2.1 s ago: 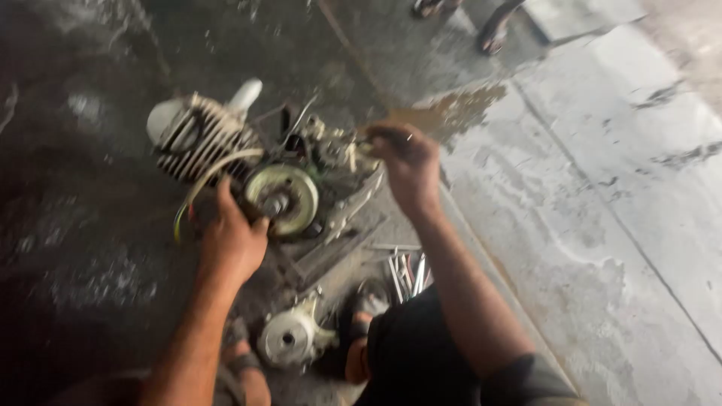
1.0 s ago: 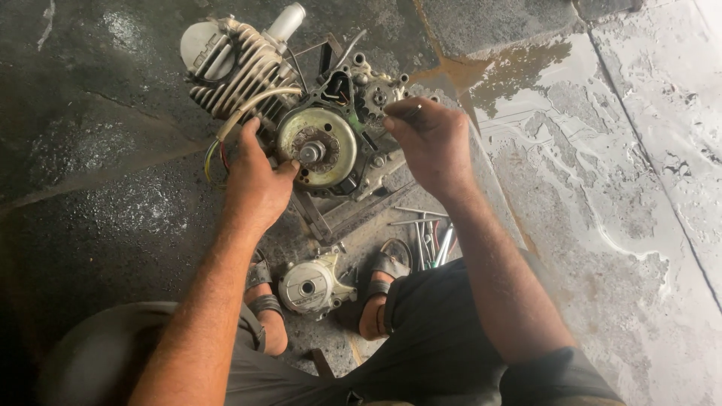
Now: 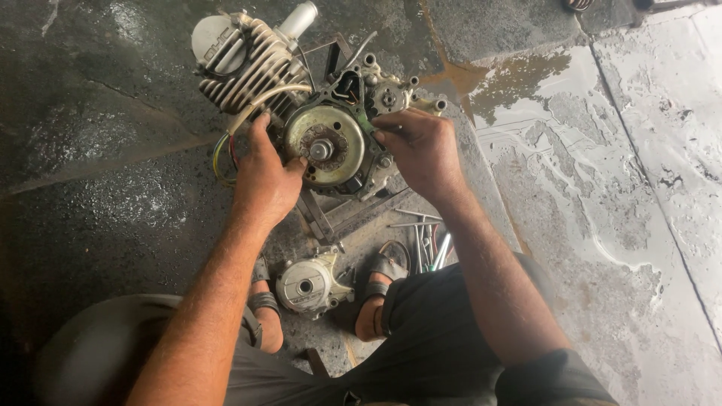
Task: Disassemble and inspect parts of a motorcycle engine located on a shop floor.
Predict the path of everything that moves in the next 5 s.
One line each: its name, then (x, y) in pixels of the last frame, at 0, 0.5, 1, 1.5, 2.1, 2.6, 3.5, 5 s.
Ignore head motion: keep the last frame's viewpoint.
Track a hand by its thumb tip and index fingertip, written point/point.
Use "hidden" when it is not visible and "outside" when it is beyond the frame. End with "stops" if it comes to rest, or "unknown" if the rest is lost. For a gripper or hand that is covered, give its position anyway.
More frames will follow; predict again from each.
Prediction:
right hand: (380, 132)/(376, 121) (382, 132)/(374, 119) (380, 132)/(374, 118) (379, 133)/(371, 121) (386, 138)/(373, 122) (389, 136)/(379, 121) (392, 134)/(383, 121) (396, 136)/(390, 120)

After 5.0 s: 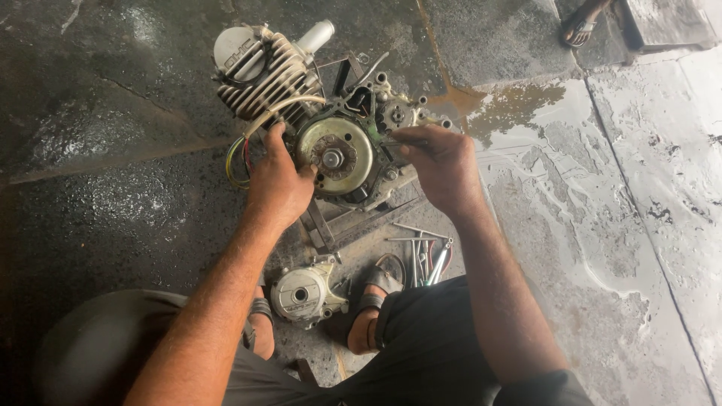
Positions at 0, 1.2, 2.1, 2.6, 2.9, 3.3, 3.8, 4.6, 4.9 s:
thin metal chisel rod: (406, 141) (402, 144) (401, 143) (402, 144) (402, 144) (404, 144) (417, 143) (438, 131) (457, 132)
left hand: (311, 170)/(275, 124) (311, 169)/(276, 124) (310, 169)/(276, 124) (308, 170)/(275, 125) (309, 170)/(275, 125) (309, 170)/(274, 126) (309, 171)/(274, 127) (280, 126)/(269, 105) (216, 82)/(225, 81)
right hand: (402, 148)/(397, 132) (395, 148)/(388, 134) (396, 148)/(388, 134) (399, 147)/(391, 134) (396, 149)/(389, 134) (398, 148)/(393, 133) (410, 147)/(408, 130) (439, 132)/(439, 115) (467, 125)/(467, 109)

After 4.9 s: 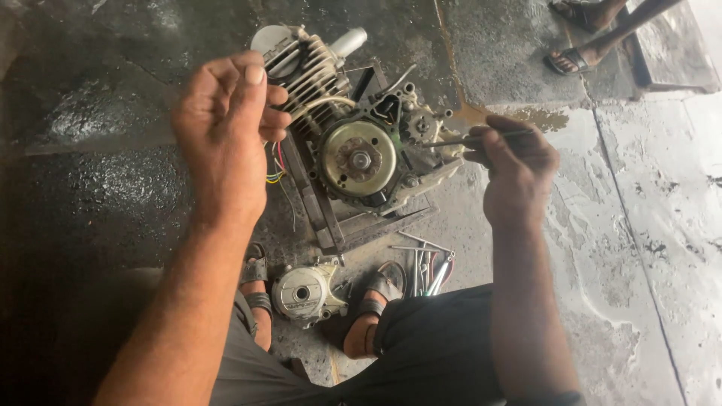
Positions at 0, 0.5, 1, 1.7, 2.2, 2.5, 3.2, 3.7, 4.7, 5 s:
thin metal chisel rod: (476, 140) (492, 147) (489, 151) (501, 156) (500, 157) (499, 158) (453, 156) (373, 163) (334, 152) (331, 149)
steel flywheel puller bolt: (360, 160) (360, 160) (360, 160) (360, 160) (360, 160) (360, 160) (338, 145) (347, 149) (311, 152) (311, 152)
left hand: (255, 69)/(262, 69) (179, 64)/(219, 67) (261, 84)/(281, 94) (269, 80)/(290, 100) (287, 88)/(301, 105) (318, 108)/(321, 115) (350, 166)/(345, 130) (361, 164)/(351, 132) (317, 186)/(313, 115) (309, 184)/(304, 128)
right hand: (487, 134)/(488, 119) (513, 119)/(504, 120) (508, 118)/(496, 121) (514, 115)/(493, 123) (515, 116)/(493, 124) (513, 115)/(492, 124) (467, 120)/(444, 129) (360, 184)/(365, 147) (325, 170)/(323, 136) (321, 170)/(323, 140)

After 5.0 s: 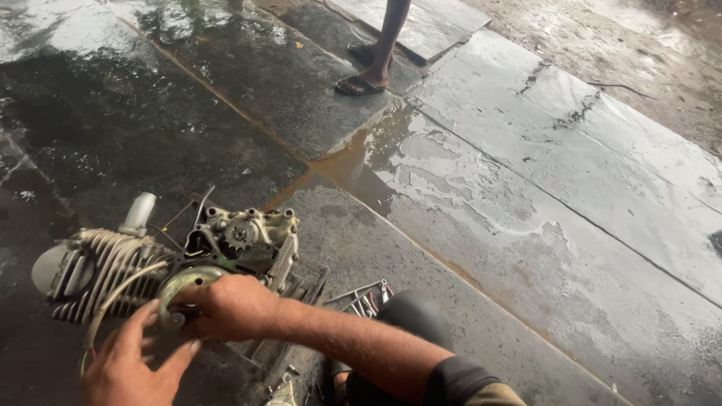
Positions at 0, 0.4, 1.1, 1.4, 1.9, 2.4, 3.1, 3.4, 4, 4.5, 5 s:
thin metal chisel rod: (186, 308) (201, 294) (227, 268) (231, 252) (235, 245) (227, 249) (223, 268) (222, 272) (221, 267) (228, 244) (216, 267)
steel flywheel puller bolt: (174, 321) (203, 302) (194, 301) (182, 302) (184, 300) (182, 308) (184, 307) (190, 307) (190, 305) (194, 294) (194, 289)
left hand: (190, 348)/(155, 308) (214, 305)/(192, 296) (207, 312)/(181, 289) (192, 308)/(175, 294) (192, 306)/(173, 297) (190, 317)/(167, 295) (187, 322)/(169, 307) (208, 315)/(178, 296) (203, 312)/(175, 293) (193, 306)/(181, 279) (217, 292)/(182, 282)
right hand: (187, 332)/(176, 306) (218, 307)/(203, 284) (228, 294)/(222, 267) (227, 270)/(222, 254) (224, 265)/(220, 250) (225, 271)/(222, 260) (216, 291)/(212, 274) (216, 292)/(212, 277) (213, 288)/(210, 274) (226, 265)/(226, 246) (207, 287)/(199, 272)

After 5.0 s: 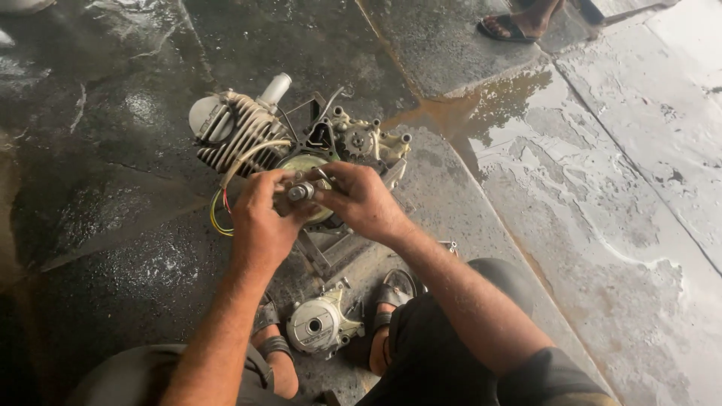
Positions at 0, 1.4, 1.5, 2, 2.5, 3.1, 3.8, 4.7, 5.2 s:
thin metal chisel rod: (325, 178) hidden hidden (399, 115) (408, 112) (385, 116) (386, 106) (378, 65) (396, 118)
steel flywheel puller bolt: (299, 192) (282, 206) (298, 189) stops
left hand: (317, 202)/(292, 181) (300, 200)/(297, 181) (305, 199)/(297, 180) (319, 195)/(296, 175) (315, 193)/(303, 175) stops
right hand: (314, 194)/(308, 177) (301, 202)/(292, 185) (304, 191)/(300, 166) (399, 119)/(395, 113) (418, 111)/(414, 101) (391, 114)/(384, 104) (380, 107)/(378, 102) (384, 93)/(380, 85) (412, 119)/(402, 117)

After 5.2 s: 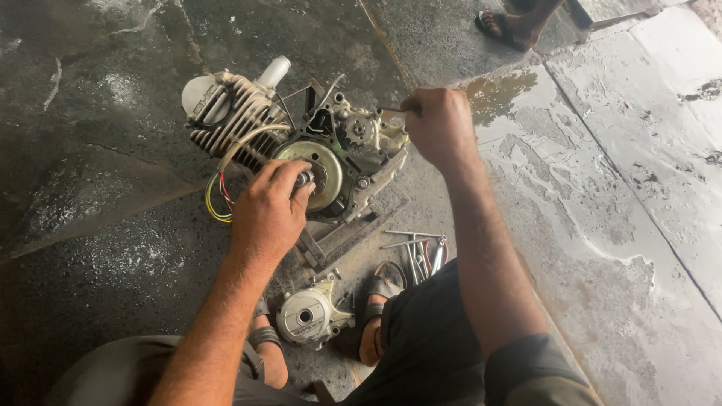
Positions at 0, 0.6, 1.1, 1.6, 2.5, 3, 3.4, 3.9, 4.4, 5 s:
thin metal chisel rod: (399, 109) (391, 113) (387, 105) (388, 99) (378, 133) (378, 133) (378, 133) (378, 133) (378, 133) hidden
steel flywheel puller bolt: (302, 178) (302, 178) (304, 179) (302, 178) (301, 179) (301, 178) (295, 181) (277, 189) (276, 190) (310, 179)
left hand: (311, 184)/(305, 165) (311, 185)/(304, 165) (311, 187)/(304, 167) (309, 187)/(302, 165) (311, 186)/(305, 163) (312, 190)/(300, 158) (311, 189)/(299, 169) (292, 188)/(296, 170) (295, 186)/(290, 172) (309, 189)/(313, 174)
right hand: (415, 111)/(405, 109) (412, 110)/(396, 112) (387, 98)/(390, 98) (388, 86)/(387, 91) (369, 125)/(363, 94) (407, 126)/(402, 89) (293, 194)/(303, 174) (291, 194)/(296, 189) (293, 209)/(282, 187) (299, 190)/(316, 172)

